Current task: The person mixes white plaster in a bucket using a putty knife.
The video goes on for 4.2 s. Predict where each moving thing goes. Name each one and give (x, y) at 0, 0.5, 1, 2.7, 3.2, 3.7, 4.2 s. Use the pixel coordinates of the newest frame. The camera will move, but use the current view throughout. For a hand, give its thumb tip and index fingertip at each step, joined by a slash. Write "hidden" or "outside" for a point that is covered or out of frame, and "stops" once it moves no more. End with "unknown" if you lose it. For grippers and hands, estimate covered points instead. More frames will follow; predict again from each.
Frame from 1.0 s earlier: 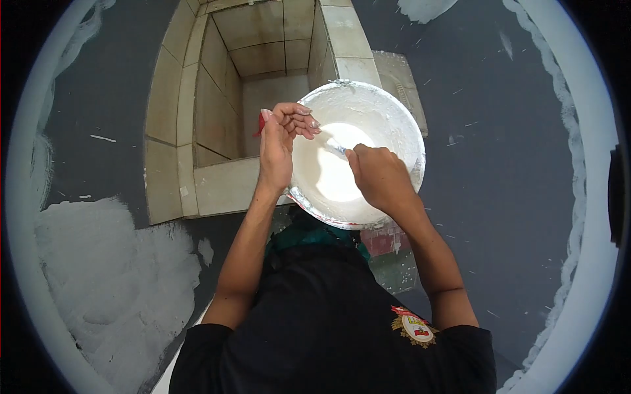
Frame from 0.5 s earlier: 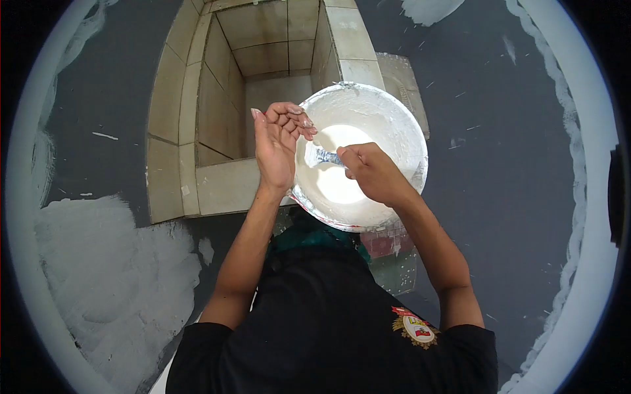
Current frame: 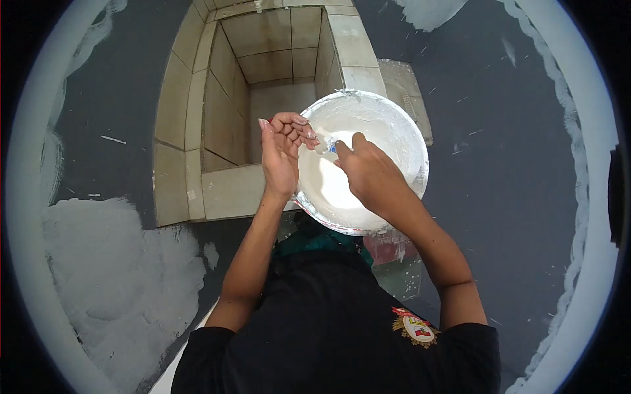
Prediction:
plaster-coated putty knife with blue handle: (329, 148) (341, 149) (347, 166) (332, 176) hidden hidden hidden
right hand: (343, 164)/(347, 154) (354, 155)/(369, 161) (361, 162)/(370, 167) (345, 182)/(349, 183) (370, 161)/(370, 160) (357, 201)/(360, 200) (347, 206)/(366, 212)

